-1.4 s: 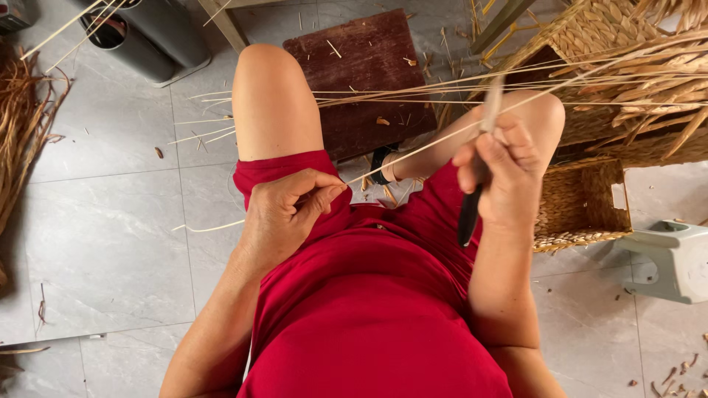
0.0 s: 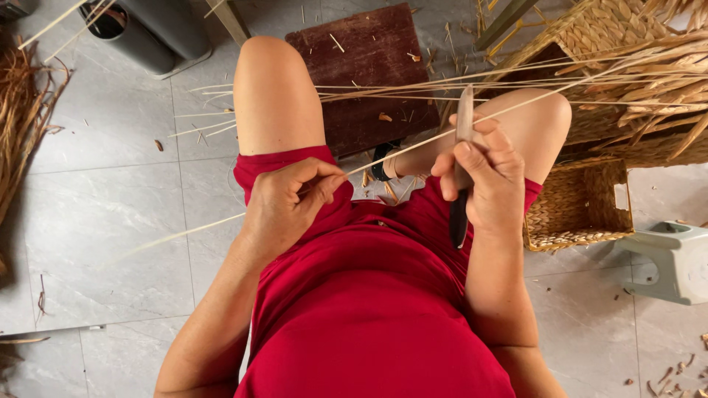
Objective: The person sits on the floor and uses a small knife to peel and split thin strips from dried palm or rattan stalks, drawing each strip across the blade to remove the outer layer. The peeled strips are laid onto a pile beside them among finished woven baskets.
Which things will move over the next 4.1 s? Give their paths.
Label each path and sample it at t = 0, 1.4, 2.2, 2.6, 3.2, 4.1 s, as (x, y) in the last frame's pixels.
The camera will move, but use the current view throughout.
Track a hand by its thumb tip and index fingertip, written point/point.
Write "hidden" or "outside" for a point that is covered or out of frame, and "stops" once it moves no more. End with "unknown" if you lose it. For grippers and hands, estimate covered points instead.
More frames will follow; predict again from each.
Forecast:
small black-handled knife: (461, 166) (461, 165) (407, 192) (447, 171) (408, 192) (396, 200)
long thin rattan strip: (415, 146) (418, 143) (428, 138) (431, 136) (454, 121) (484, 113)
right hand: (456, 141)/(448, 122) (464, 140)/(454, 120) (397, 179)/(388, 157) (442, 155)/(435, 123) (400, 176)/(387, 158) (391, 181)/(383, 156)

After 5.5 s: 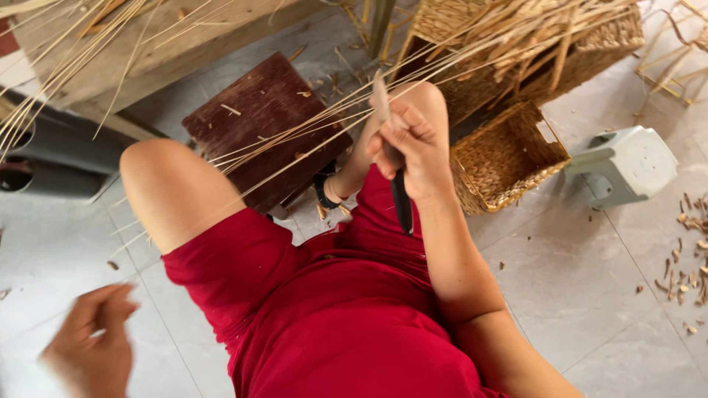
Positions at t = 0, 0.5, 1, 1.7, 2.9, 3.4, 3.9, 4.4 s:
small black-handled knife: (393, 153) (520, 45) (546, 46) (378, 83) (345, 112) (338, 110) (344, 103) (295, 163)
long thin rattan strip: (371, 116) (270, 88) (312, 99) hidden hidden hidden hidden hidden
long thin rattan strip: hidden hidden hidden hidden hidden outside outside (46, 80)
left hand: (119, 295)/(124, 296) (3, 287)/(8, 284) (83, 220)/(83, 215) (67, 143)/(51, 139) (93, 33)/(91, 35) outside outside (55, 298)/(69, 294)
right hand: (389, 124)/(377, 106) outside outside (358, 51)/(347, 47) (325, 87)/(312, 82) (316, 83)/(304, 75) (327, 72)/(314, 66) (273, 152)/(245, 121)

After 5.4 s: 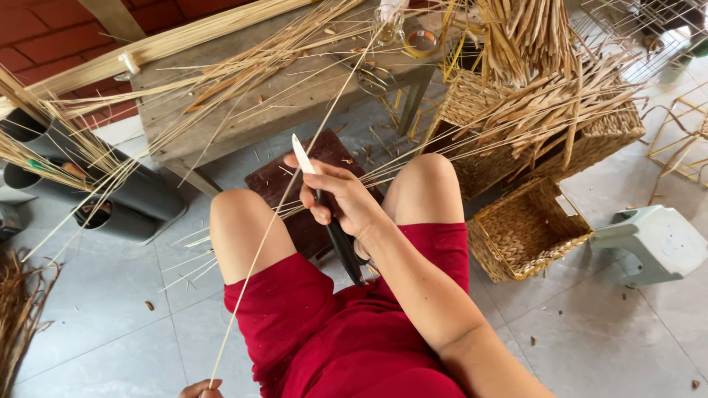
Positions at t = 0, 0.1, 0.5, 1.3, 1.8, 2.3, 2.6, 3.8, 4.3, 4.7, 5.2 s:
small black-handled knife: (326, 208) (321, 204) (355, 208) (426, 233) (390, 248) (377, 266) (402, 239) (379, 279) (388, 273) stops
long thin rattan strip: (297, 174) (291, 173) (325, 199) (422, 183) (384, 205) (389, 200) (397, 195) (422, 202) stops
left hand: (214, 355)/(220, 352) (220, 356)/(226, 352) (232, 365)/(238, 361) (327, 286)/(334, 275) (316, 282)/(322, 275) (315, 284)/(318, 278) (294, 296)/(298, 298) (332, 267)/(333, 275) (328, 276)/(327, 264) (349, 266)/(352, 267) (327, 266)/(323, 257)
right hand: (309, 173)/(292, 158) (300, 170)/(279, 156) (335, 204)/(313, 189) (412, 202)/(399, 196) (376, 229)/(364, 218) (363, 249)/(351, 239) (389, 221)/(377, 208) (369, 265)/(345, 245) (383, 257)/(355, 234) (385, 258)/(356, 232) (374, 260)/(349, 236)

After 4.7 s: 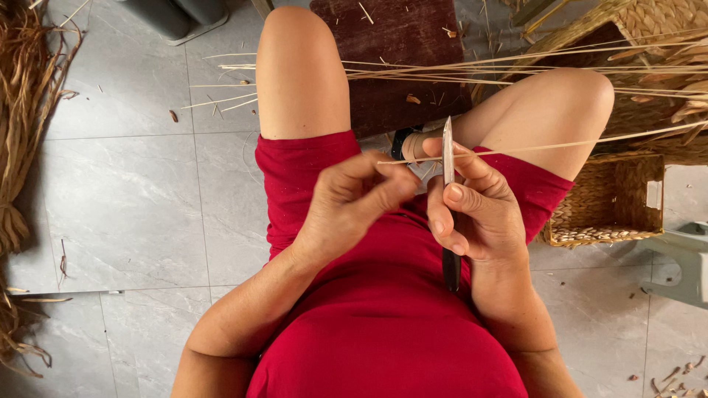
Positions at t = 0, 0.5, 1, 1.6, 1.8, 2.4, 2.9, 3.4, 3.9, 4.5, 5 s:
small black-handled knife: (450, 206) (446, 206) (416, 215) (413, 215) (440, 199) (453, 187) (423, 199) (468, 175) (453, 182) (464, 173) (471, 171)
long thin rattan strip: (548, 147) (551, 146) (556, 128) (544, 106) (541, 103) (534, 116) (519, 112) (496, 127) (474, 133) (424, 146) (400, 154)
curly peeled rattan shaving: hidden hidden hidden hidden (430, 188) (418, 214) (384, 221) (429, 270) (427, 293) (514, 339) (602, 310)
left hand: (409, 179)/(412, 180) (385, 169)/(385, 157) (394, 178)/(392, 173) (388, 194)/(385, 190) (386, 202)/(387, 196) (313, 215)/(313, 172) (366, 186)/(376, 182) (274, 193)/(288, 185) (367, 173)/(378, 171) (291, 189)/(302, 170) (349, 171)/(359, 170)
right hand: (456, 188)/(435, 142) (444, 185)/(424, 142) (409, 197)/(392, 151) (408, 198)/(392, 172) (438, 182)/(421, 164) (451, 168)/(438, 150) (415, 180)/(406, 161) (465, 151)/(456, 134) (445, 158)/(435, 142) (456, 151)/(447, 136) (469, 143)/(457, 128)

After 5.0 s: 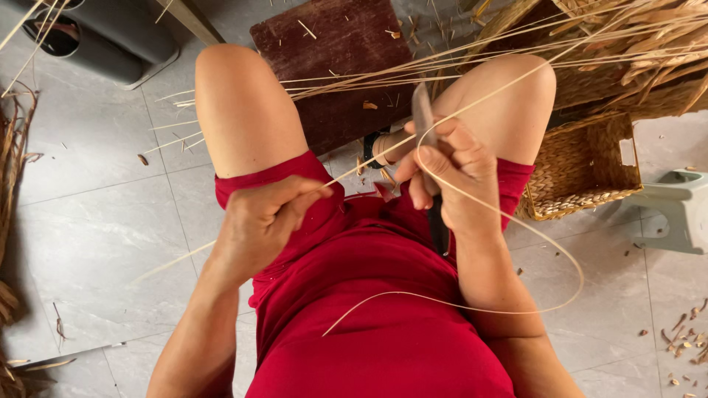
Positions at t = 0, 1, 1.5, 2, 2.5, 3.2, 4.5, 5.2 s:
small black-handled knife: (431, 171) (437, 175) (546, 131) outside (550, 246) (464, 226) (392, 199) (372, 198)
long thin rattan strip: (360, 167) (333, 164) (314, 167) (256, 132) (261, 123) (359, 155) (391, 137) (349, 149)
curly peeled rattan shaving: (577, 290) (506, 271) (528, 230) hidden hidden hidden hidden hidden
left hand: (313, 192)/(323, 190) (324, 171)/(336, 175) (291, 182)/(305, 196) (224, 175)/(243, 179) (224, 169)/(241, 177) (285, 212)/(305, 220) (308, 201)/(318, 198) (287, 207)/(301, 204)
right hand: (424, 145)/(411, 132) (425, 150)/(417, 113) (543, 95)/(544, 82) outside (530, 221)/(534, 204) (451, 205)/(431, 170) (380, 171)/(365, 153) (356, 169)/(340, 153)

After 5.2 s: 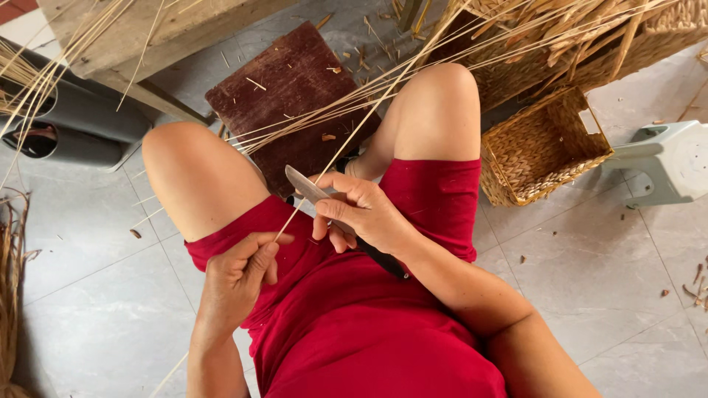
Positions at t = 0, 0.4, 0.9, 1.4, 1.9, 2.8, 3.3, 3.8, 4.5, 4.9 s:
small black-handled knife: (345, 222) (423, 156) (358, 221) (409, 169) (394, 179) (366, 223) (459, 143) (369, 227) (504, 126) (366, 225)
long thin rattan strip: (315, 182) (302, 209) (318, 196) (305, 199) (304, 197) (314, 205) (298, 204) (321, 211) (310, 233) (318, 211)
left hand: (270, 249)/(283, 244) (213, 296)/(230, 294) (297, 228)/(306, 223) (232, 269)/(243, 266) (263, 236)/(270, 233) (309, 217)/(303, 208) (289, 216)/(287, 209) (315, 218)/(320, 220) (285, 249)/(293, 251) (306, 223)/(310, 221)
right hand: (322, 199)/(306, 188) (411, 125)/(399, 115) (337, 197)/(321, 185) (394, 142)/(376, 127) (379, 153)/(364, 140) (344, 206)/(327, 186) (448, 118)/(442, 99) (352, 215)/(333, 188) (508, 84)/(509, 58) (354, 215)/(337, 182)

